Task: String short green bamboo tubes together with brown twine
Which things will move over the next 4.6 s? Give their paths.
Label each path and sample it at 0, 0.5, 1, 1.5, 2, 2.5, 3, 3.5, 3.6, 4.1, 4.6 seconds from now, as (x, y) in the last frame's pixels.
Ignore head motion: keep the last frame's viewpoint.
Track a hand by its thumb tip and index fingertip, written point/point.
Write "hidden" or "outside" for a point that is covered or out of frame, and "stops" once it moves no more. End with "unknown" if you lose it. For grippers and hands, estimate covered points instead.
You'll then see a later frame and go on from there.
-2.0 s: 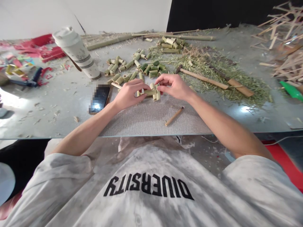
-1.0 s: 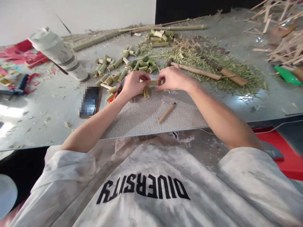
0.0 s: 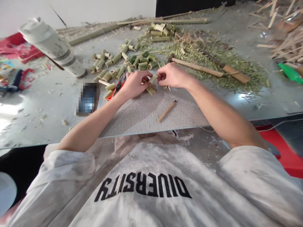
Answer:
green bamboo tubes strung on twine: (150, 87) (151, 88) (151, 88) (151, 89) (150, 89) (149, 89) (139, 90) (138, 92) (138, 92) (141, 83) (142, 82)
left hand: (149, 84)/(152, 79) (150, 86)/(153, 84) (150, 87)/(153, 84) (149, 87)/(153, 84) (149, 87)/(153, 85) (147, 88)/(152, 85) (141, 82)/(149, 76) (145, 83)/(146, 84) (145, 82)/(145, 83) (143, 68)/(142, 69) (145, 67)/(142, 66)
right hand: (157, 84)/(159, 83) (156, 83)/(153, 78) (157, 80)/(153, 77) (158, 80)/(154, 76) (156, 76)/(157, 72) (155, 78)/(155, 76) (155, 80)/(158, 79) (156, 77)/(154, 77) (155, 78)/(153, 79) (143, 85)/(151, 83) (145, 83)/(152, 81)

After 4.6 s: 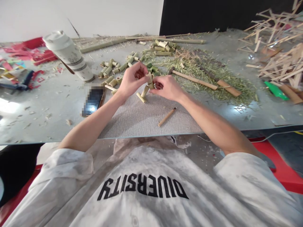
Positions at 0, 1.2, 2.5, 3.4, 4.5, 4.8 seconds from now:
left hand: (149, 77)/(146, 75) (146, 85)/(155, 75) (150, 77)/(151, 74) (153, 80)/(151, 78) unknown
right hand: (148, 90)/(155, 89) (154, 79)/(155, 83) (149, 88)/(152, 86) (152, 87)/(153, 88) (153, 84)/(158, 80) (154, 84)/(159, 81)

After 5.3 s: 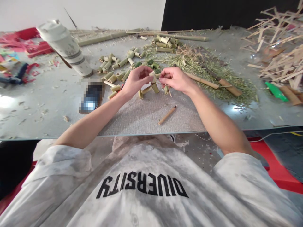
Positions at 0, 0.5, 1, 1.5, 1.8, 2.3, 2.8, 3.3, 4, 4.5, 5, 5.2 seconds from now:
green bamboo tubes strung on twine: (151, 86) (153, 85) (151, 89) (152, 89) (152, 90) (151, 89) (150, 89) (150, 87) (150, 86) (149, 91) stops
left hand: (154, 77)/(153, 74) (154, 85)/(155, 76) (158, 87)/(155, 72) (156, 86)/(158, 79) (154, 86)/(157, 77) (153, 85)/(156, 74) (155, 84)/(156, 76) (148, 90)/(154, 79) (141, 89)/(148, 82) (139, 91)/(147, 89) (141, 86)/(146, 87) (150, 94)/(152, 90)
right hand: (155, 80)/(160, 81) (154, 78)/(157, 81) (156, 81)/(156, 83) (157, 75)/(161, 79) (156, 80)/(158, 80) (155, 81)/(157, 84) (153, 80)/(157, 82) (157, 78)/(158, 81) (158, 82)/(154, 84) (154, 89)/(152, 91) (156, 81)/(155, 84) (155, 82)/(154, 86)

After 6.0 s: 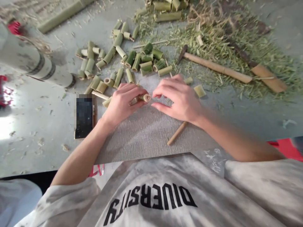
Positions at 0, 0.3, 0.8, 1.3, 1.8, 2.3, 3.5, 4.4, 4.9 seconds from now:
green bamboo tubes strung on twine: (143, 98) (148, 99) (144, 103) (148, 104) (146, 102) (148, 103) (147, 98) (145, 99) (142, 95)
left hand: (148, 100)/(146, 96) (149, 101)/(151, 98) (149, 103)/(149, 101) (152, 105)/(152, 101) (151, 102)/(150, 98) (150, 102)/(149, 99) (147, 98)/(148, 98) (151, 100)/(149, 96) (146, 97)/(145, 92)
right hand: (152, 100)/(153, 98) (158, 94)/(156, 98) (156, 95)/(155, 102) (161, 97)/(161, 104) (156, 97)/(158, 101) (160, 97)/(158, 103) (158, 98)/(158, 101) (156, 96)/(158, 102) (156, 95)/(168, 94)

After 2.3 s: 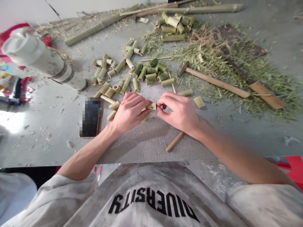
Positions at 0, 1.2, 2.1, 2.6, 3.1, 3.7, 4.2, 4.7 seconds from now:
green bamboo tubes strung on twine: (149, 109) (149, 105) (147, 105) (145, 102) (144, 103) (148, 105) (153, 107) (151, 107)
left hand: (151, 109)/(151, 106) (149, 105)/(150, 105) (152, 107)/(151, 103) (148, 104)/(148, 99) (147, 103)/(147, 99) (140, 101)/(147, 96) (147, 107)/(152, 94) (149, 107)/(150, 99)
right hand: (161, 105)/(158, 110) (159, 105)/(159, 108) (157, 104)/(159, 109) (156, 102)/(167, 102) (179, 83)/(181, 98) (155, 106)/(159, 103) (154, 108)/(155, 111) (157, 107)/(155, 110)

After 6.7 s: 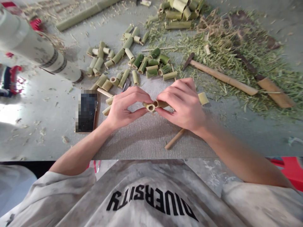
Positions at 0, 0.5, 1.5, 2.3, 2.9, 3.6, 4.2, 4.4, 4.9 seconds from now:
green bamboo tubes strung on twine: (152, 107) (152, 106) (153, 105) (147, 97) (153, 103) (147, 108) (150, 112) (152, 109) (153, 105)
left hand: (154, 113)/(152, 105) (152, 108)/(152, 105) (154, 112)/(152, 99) (135, 92)/(139, 91) (153, 108)/(153, 102) (156, 109)/(154, 105) (156, 108)/(151, 115) (155, 106)/(148, 114) (154, 106)/(153, 110)
right hand: (154, 104)/(156, 103) (154, 105)/(155, 102) (154, 104)/(156, 100) (160, 96)/(160, 92) (158, 100)/(157, 96) (159, 102)/(162, 107) (161, 94)/(164, 99) stops

